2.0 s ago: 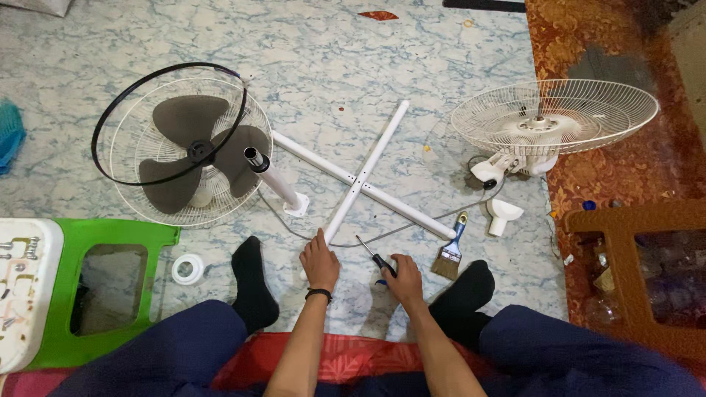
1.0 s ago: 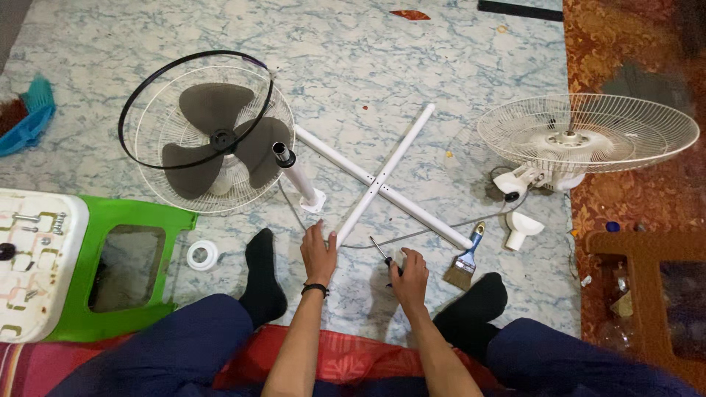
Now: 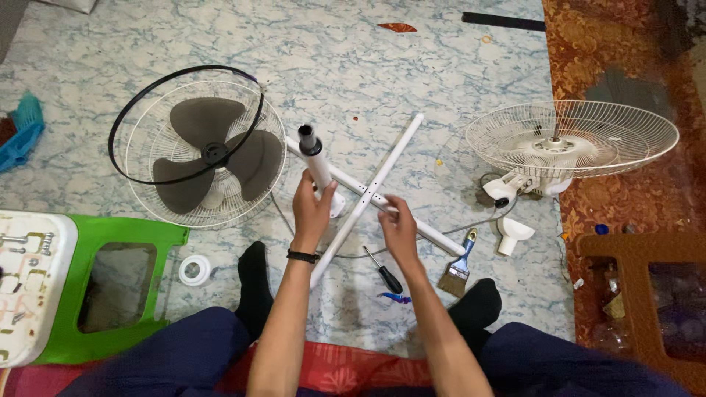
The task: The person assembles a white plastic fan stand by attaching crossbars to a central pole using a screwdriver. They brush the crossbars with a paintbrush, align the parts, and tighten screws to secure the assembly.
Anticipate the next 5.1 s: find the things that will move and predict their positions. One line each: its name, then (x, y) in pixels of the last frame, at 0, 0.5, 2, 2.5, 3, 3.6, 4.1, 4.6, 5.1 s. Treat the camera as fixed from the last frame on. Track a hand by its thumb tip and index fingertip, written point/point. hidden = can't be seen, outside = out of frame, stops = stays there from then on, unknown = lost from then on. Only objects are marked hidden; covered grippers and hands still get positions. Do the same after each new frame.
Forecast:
white fan pole with chrome tip: (320, 171) (380, 146) (383, 161) (383, 159) (383, 160) stops
left hand: (333, 182)/(321, 171) (388, 168)/(381, 145) (384, 176)/(384, 157) (382, 177)/(383, 156) (378, 185)/(372, 152) (333, 171)/(335, 166) (269, 194)/(264, 203) (233, 214)/(231, 212) (114, 232)/(106, 230)
right hand: (380, 214)/(387, 197) (376, 181)/(381, 156) (379, 178)/(380, 161) (377, 178)/(380, 162) (376, 185)/(383, 161) (382, 198)/(399, 175) (325, 237)/(337, 240) (265, 244)/(271, 236) (204, 248)/(206, 238)

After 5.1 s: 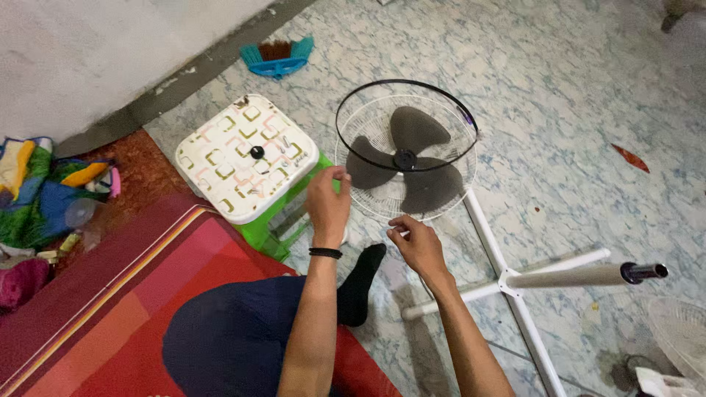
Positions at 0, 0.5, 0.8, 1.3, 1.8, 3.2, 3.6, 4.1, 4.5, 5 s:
black-handled screwdriver: (477, 352) (477, 352) (477, 352) (477, 352) (477, 346) (537, 338) (542, 338) (539, 336) (550, 335) (571, 320)
small metal screw: hidden hidden hidden hidden (482, 308) (505, 303) (505, 302) (506, 300) (514, 302) (550, 301)
left hand: (346, 177)/(342, 172) (300, 167)/(290, 161) (297, 164)/(293, 162) (465, 235)/(465, 230) (481, 310)/(482, 309) (500, 299)/(504, 299) (501, 300)/(504, 300) (500, 297)/(503, 298) (506, 301)/(510, 304) (496, 296)/(495, 289)
right hand: (389, 231)/(392, 224) (392, 235)/(395, 228) (399, 236)/(401, 228) (496, 297)/(495, 298) (471, 363)/(485, 361) (557, 357)/(553, 347) (558, 356)/(560, 344) (552, 357)/(560, 341) (564, 351)/(571, 343) (582, 328)/(590, 320)

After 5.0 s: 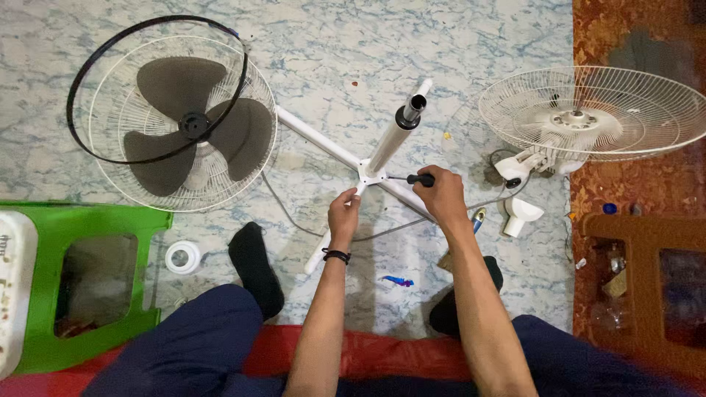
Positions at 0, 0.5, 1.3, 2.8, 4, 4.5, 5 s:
black-handled screwdriver: (413, 179) (403, 171) (397, 167) (390, 169) (412, 166) (345, 190) (192, 209)
left hand: (357, 197)/(355, 191) (362, 197)/(361, 192) (364, 199)/(362, 190) (384, 200)/(379, 177) (380, 198)/(374, 182) (321, 186)/(320, 174) (114, 216)/(101, 206)
right hand: (418, 184)/(421, 171) (409, 176)/(411, 166) (395, 172)/(409, 161) (384, 176)/(395, 157) (417, 166)/(426, 163) (365, 179)/(363, 186) (229, 205)/(213, 206)

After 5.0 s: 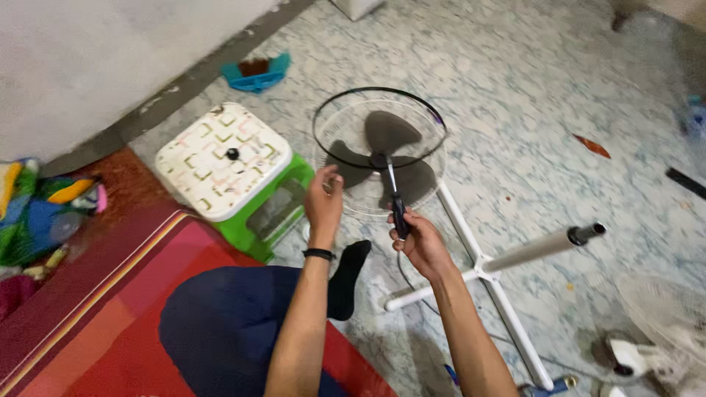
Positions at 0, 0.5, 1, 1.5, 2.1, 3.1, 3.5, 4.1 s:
black-handled screwdriver: (397, 202) (360, 200) (366, 193) (469, 235) (529, 271) (547, 288) (535, 279) (517, 264)
small metal screw: hidden hidden hidden (429, 189) (498, 224) (511, 244) (497, 240) (519, 219)
left hand: (339, 179)/(335, 170) (278, 159)/(273, 151) (283, 148)/(279, 145) (420, 190)/(427, 188) (492, 226)/(498, 224) (509, 244)/(510, 243) (493, 239)/(497, 239) (498, 258)/(500, 252)
right hand: (409, 215)/(395, 210) (370, 212)/(356, 210) (377, 204)/(363, 202) (483, 249)/(474, 241) (542, 288)/(538, 278) (556, 303)/(561, 294) (540, 295)/(547, 285) (522, 285)/(513, 270)

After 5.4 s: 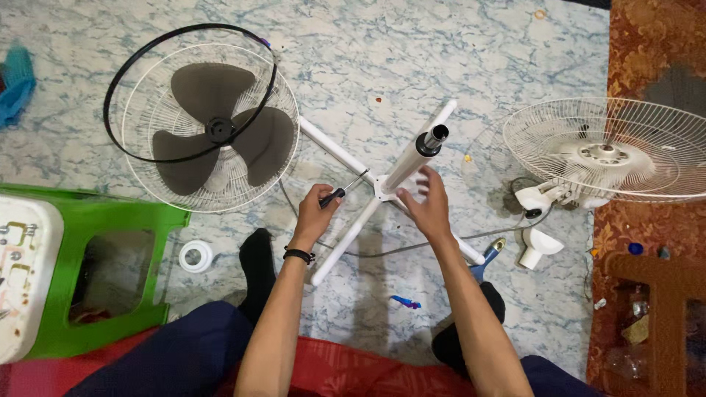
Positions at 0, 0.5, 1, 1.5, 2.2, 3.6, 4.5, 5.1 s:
black-handled screwdriver: (341, 191) (345, 190) (349, 185) (349, 183) (353, 184) (367, 175) (378, 162) (379, 165)
small metal screw: (367, 171) (373, 177) (376, 176) (375, 175) (377, 181) (378, 182) hidden hidden
left hand: (339, 200)/(331, 189) (343, 196)/(336, 188) (348, 190)/(342, 183) (348, 188)/(342, 182) (352, 187)/(348, 181) (366, 175)/(368, 170) (382, 167)/(383, 154) (383, 168)/(388, 154)
right hand: (399, 192)/(420, 169) (391, 183)/(401, 173) stops

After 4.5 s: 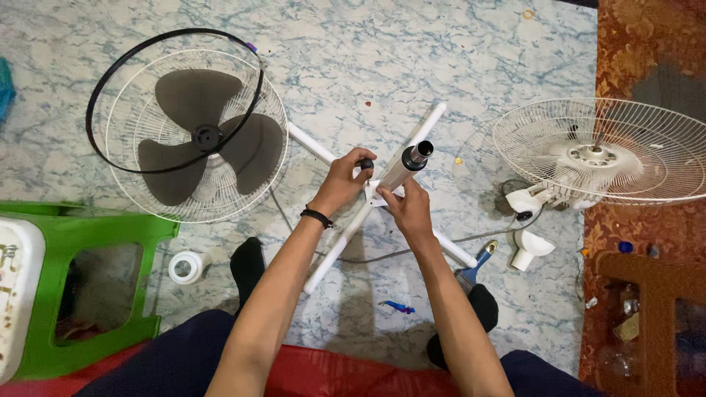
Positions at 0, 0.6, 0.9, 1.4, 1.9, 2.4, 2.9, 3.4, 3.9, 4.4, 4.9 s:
black-handled screwdriver: (366, 168) (367, 171) (367, 173) (367, 171) (369, 171) (372, 169) (373, 171) (369, 170) (367, 170) (366, 172) (321, 166)
left hand: (371, 173)/(371, 159) (372, 175)/(376, 159) (372, 178)/(377, 164) (373, 173)/(374, 164) (374, 175)/(380, 164) (372, 176)/(381, 157) (369, 177)/(378, 163) (370, 177)/(378, 161) (372, 175)/(375, 163) (359, 177)/(377, 158) (301, 170)/(299, 155)
right hand: (380, 188)/(388, 178) (379, 188)/(389, 177) (379, 188)/(388, 176) (378, 187)/(389, 178) (379, 188)/(390, 176) (378, 187)/(389, 177) (379, 187)/(389, 174) (379, 187)/(388, 176) (378, 188)/(389, 176) (379, 187)/(389, 176) (392, 186)/(423, 168)

